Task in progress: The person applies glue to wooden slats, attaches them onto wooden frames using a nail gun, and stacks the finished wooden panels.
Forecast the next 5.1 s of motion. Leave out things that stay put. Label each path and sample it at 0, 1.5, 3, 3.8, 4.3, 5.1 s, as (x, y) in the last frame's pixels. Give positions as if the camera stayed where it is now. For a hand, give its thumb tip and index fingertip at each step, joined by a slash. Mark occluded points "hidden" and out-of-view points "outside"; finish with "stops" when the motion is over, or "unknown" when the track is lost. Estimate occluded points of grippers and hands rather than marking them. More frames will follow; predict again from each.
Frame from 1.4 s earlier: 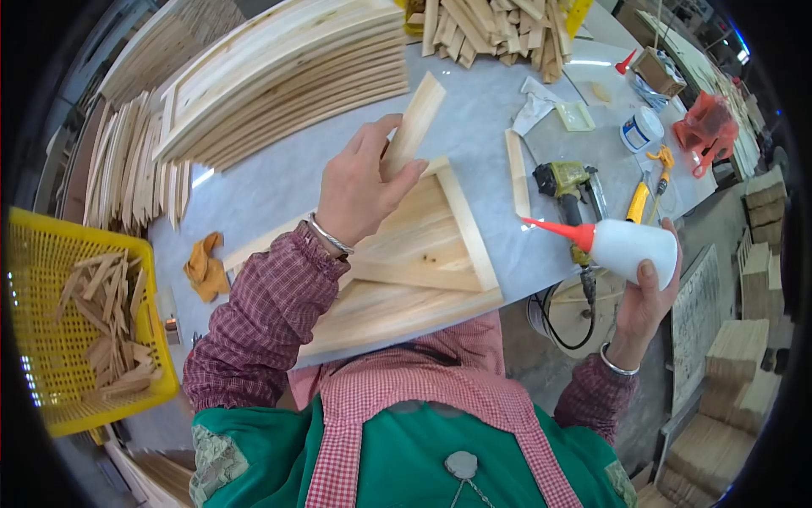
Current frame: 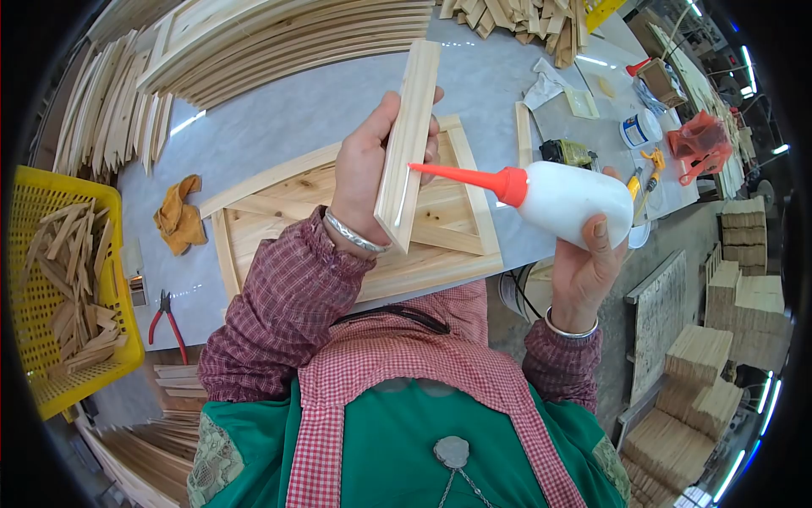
short angled wooden slat: (409, 142) (415, 162) (406, 173) stops
white glue bottle with red nozzle: (565, 201) (620, 148) (595, 152) stops
yellow-green pneumatic nail gun: (568, 155) (568, 155) (568, 155) (572, 178) (534, 245) (498, 264)
left hand: (385, 90)/(439, 97) (411, 170)/(413, 149) (250, 214)/(236, 184) (254, 213)/(241, 188) stops
right hand: (600, 216)/(607, 171) (633, 149)/(630, 148) (563, 224)/(569, 207) (566, 199)/(589, 177) (526, 273)/(535, 268) (498, 294)/(507, 281)

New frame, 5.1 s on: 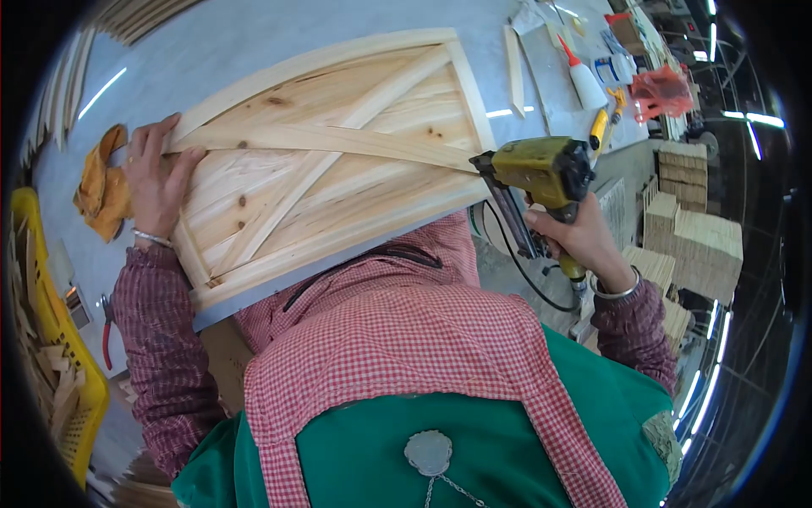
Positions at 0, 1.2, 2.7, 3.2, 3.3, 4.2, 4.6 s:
yellow-green pneumatic nail gun: (539, 188) (216, 91) (452, 150) (415, 153) (389, 151) (276, 235) (372, 169)
left hand: (195, 149)/(176, 119) (200, 144)/(173, 116) (262, 225)/(236, 210) unknown
right hand: (527, 219)/(530, 204) (209, 139)/(234, 118) (435, 182)/(444, 170) (403, 204)/(413, 186) (386, 204)/(395, 184) (303, 288)/(292, 244) (371, 237)/(370, 196)

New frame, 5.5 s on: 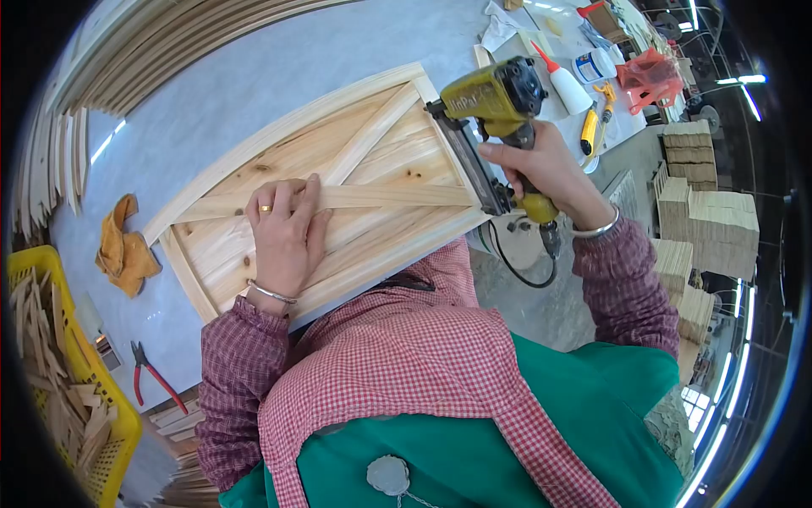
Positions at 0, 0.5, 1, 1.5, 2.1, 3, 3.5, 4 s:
yellow-green pneumatic nail gun: (497, 121) (458, 92) (398, 151) (515, 132) (501, 120) (539, 121) (574, 184) (575, 243)
right hand: (483, 151)/(491, 149) (448, 116)/(468, 123) (399, 192)/(417, 181) (508, 157)/(510, 152) (505, 119)/(473, 113) (554, 113)/(522, 97) (573, 177)/(573, 184) (573, 233)/(571, 241)

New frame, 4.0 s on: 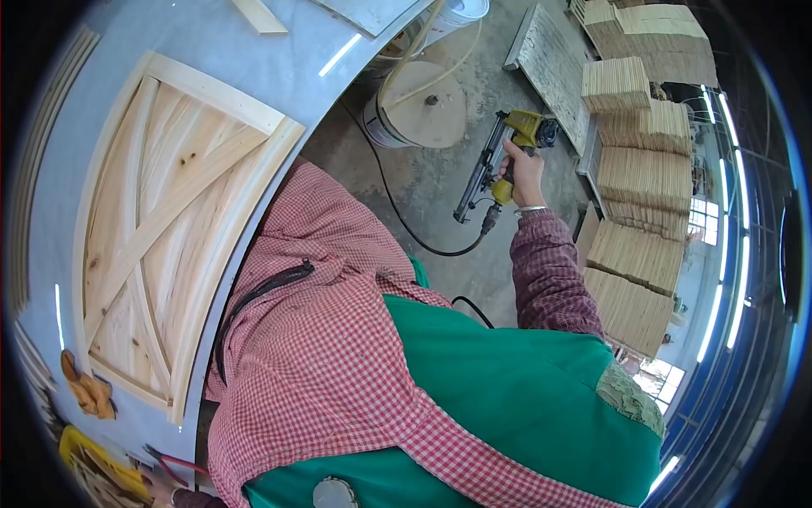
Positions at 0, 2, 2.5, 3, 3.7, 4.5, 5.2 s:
yellow-green pneumatic nail gun: (511, 150) hidden hidden (527, 115) outside outside outside
copper-colored nail strip: hidden (138, 462) (137, 459) (125, 471) (230, 394) outside outside
left hand: (138, 463)/(143, 472) (141, 463)/(139, 467) (142, 471)/(140, 470) (124, 484)/(117, 477) (247, 409)/(238, 384) outside/(242, 4) (240, 37)/(224, 44)

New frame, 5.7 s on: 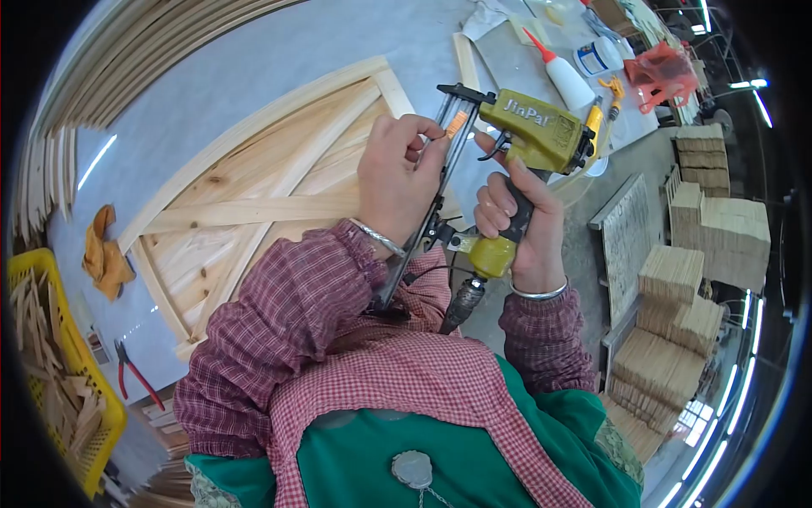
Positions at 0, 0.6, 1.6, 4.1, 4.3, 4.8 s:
copper-colored nail strip: (454, 126) (448, 121) (439, 144) (453, 129) (451, 123) (445, 122)
left hand: (441, 143)/(436, 138) (442, 144)/(452, 120) (441, 123)/(445, 120) (450, 142)/(456, 112) (446, 138)/(437, 110) (437, 136)/(419, 115)

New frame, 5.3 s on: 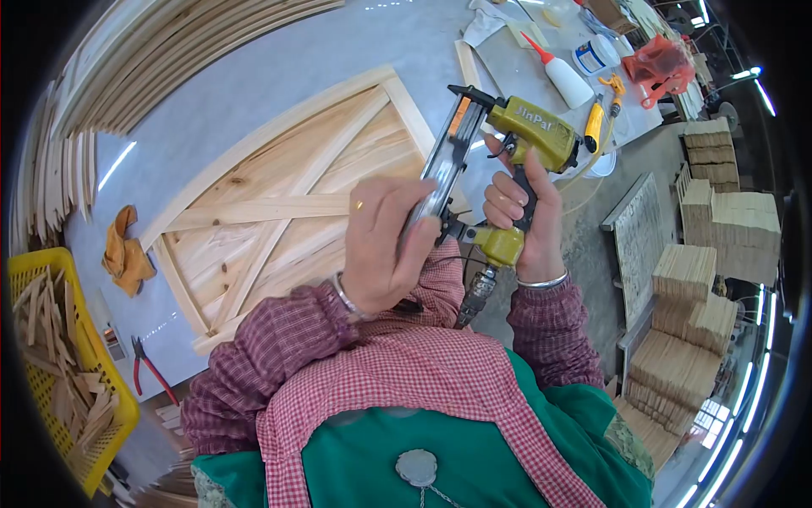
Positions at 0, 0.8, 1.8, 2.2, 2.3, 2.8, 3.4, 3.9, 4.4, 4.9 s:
yellow-green pneumatic nail gun: (507, 159) (510, 150) (535, 157) (517, 148) (523, 148) (505, 146) (490, 141) (466, 106) (422, 90) (332, 168)
copper-colored nail strip: (459, 116) (459, 102) (490, 104) hidden hidden hidden hidden hidden hidden hidden
left hand: (435, 221)/(432, 184) (430, 202)/(429, 198) (446, 225)/(451, 193) (372, 178)/(363, 149) (320, 179)/(307, 160) (315, 177)/(298, 170) (281, 225)/(264, 197) stops
right hand: (531, 151)/(485, 142) (536, 140)/(486, 129) (557, 150)/(513, 133) (536, 147)/(494, 131) (534, 148)/(500, 131) (503, 155)/(485, 141) (482, 153)/(471, 141) (456, 126)/(471, 129) (408, 111)/(438, 121) (329, 212)/(361, 201)

